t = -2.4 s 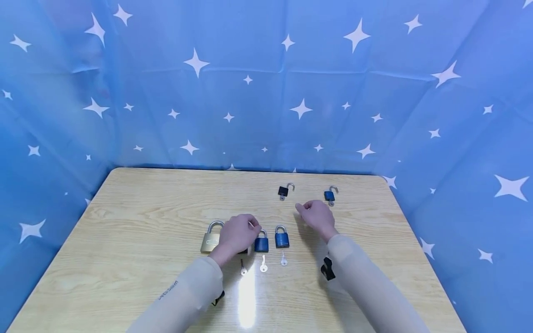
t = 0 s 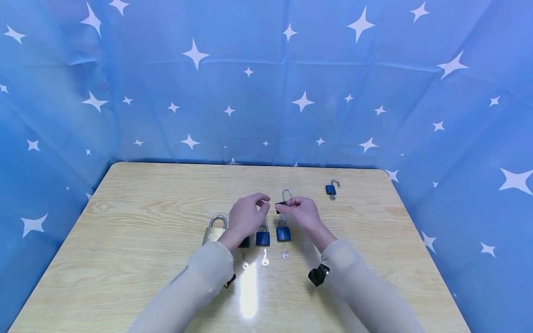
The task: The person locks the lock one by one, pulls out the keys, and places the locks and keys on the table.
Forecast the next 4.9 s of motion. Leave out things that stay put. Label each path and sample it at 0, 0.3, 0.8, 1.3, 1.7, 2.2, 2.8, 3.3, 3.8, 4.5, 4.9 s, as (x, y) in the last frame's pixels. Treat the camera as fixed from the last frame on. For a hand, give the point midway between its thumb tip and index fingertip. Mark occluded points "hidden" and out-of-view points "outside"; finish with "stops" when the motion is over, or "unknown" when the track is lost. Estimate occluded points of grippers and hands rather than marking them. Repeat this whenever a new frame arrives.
small black padlock: (282, 203) (285, 207) (282, 213) (280, 217) (280, 217) (281, 213) (281, 213) (279, 212) (278, 213) (280, 207) (291, 210)
small silver key: (281, 217) (281, 220) (280, 224) (280, 229) (280, 229) (280, 225) (281, 225) (281, 224) (280, 225) (281, 229) (289, 236)
left hand: (276, 202) (291, 196) (292, 200) (287, 203) (288, 206) (286, 202) (287, 226) (286, 225) (286, 228) (288, 236) (297, 245)
right hand: (286, 207) (288, 214) (285, 218) (283, 219) (284, 219) (284, 215) (285, 213) (284, 212) (282, 212) (286, 205) (299, 209)

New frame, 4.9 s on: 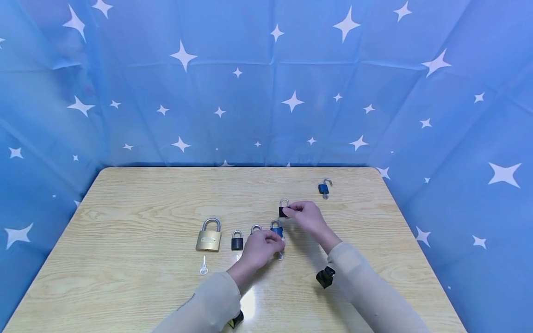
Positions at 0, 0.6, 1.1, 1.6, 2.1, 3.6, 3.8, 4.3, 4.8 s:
small black padlock: (284, 210) (290, 222) (293, 227) stops
small silver key: (282, 236) (292, 241) (293, 244) (295, 245) hidden (297, 251) stops
left hand: (291, 244) (299, 250) (301, 253) (303, 253) (303, 252) (265, 229) (264, 229) stops
right hand: (292, 209) (299, 226) (303, 231) (306, 226) (311, 225) (337, 190) (333, 191) (329, 195) (324, 194)

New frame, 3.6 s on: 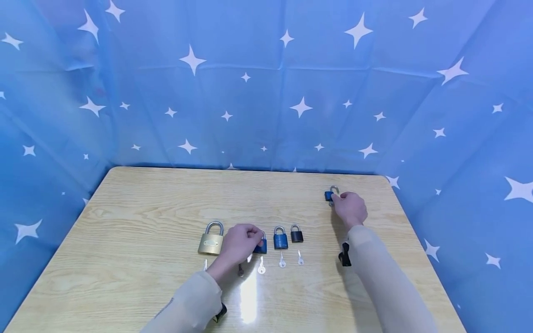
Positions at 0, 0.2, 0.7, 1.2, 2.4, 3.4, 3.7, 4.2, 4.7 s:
small blue padlock: (330, 195) (329, 195) (327, 196) (324, 196) (285, 216) (280, 224) (280, 225) (279, 222) (278, 219)
small silver key: (331, 204) hidden hidden hidden hidden (280, 236) (280, 236) (279, 233) (278, 231)
left hand: (269, 236) (268, 235) (266, 233) (265, 233) (295, 203) (287, 210) (287, 212) (284, 209) (282, 231)
right hand: (344, 197) (340, 198) (336, 202) (330, 201) (289, 222) (285, 225) (285, 224) (284, 221) (283, 217)

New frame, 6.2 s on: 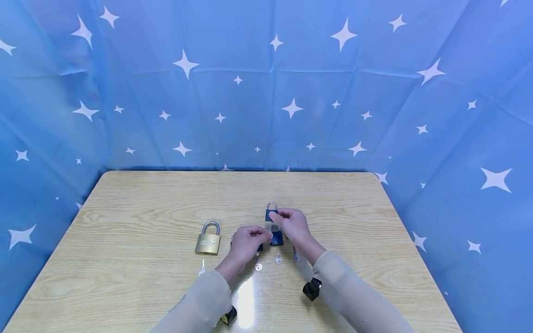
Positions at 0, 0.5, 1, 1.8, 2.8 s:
small blue padlock: (272, 214) (275, 213) (289, 214) (306, 225) (306, 229)
small silver key: (272, 231) (272, 235) (282, 239) (300, 244) (309, 248)
left hand: (278, 235) (280, 240) (292, 244) (308, 252) (316, 256)
right hand: (278, 212) (282, 211) (297, 211) (314, 226) (323, 223)

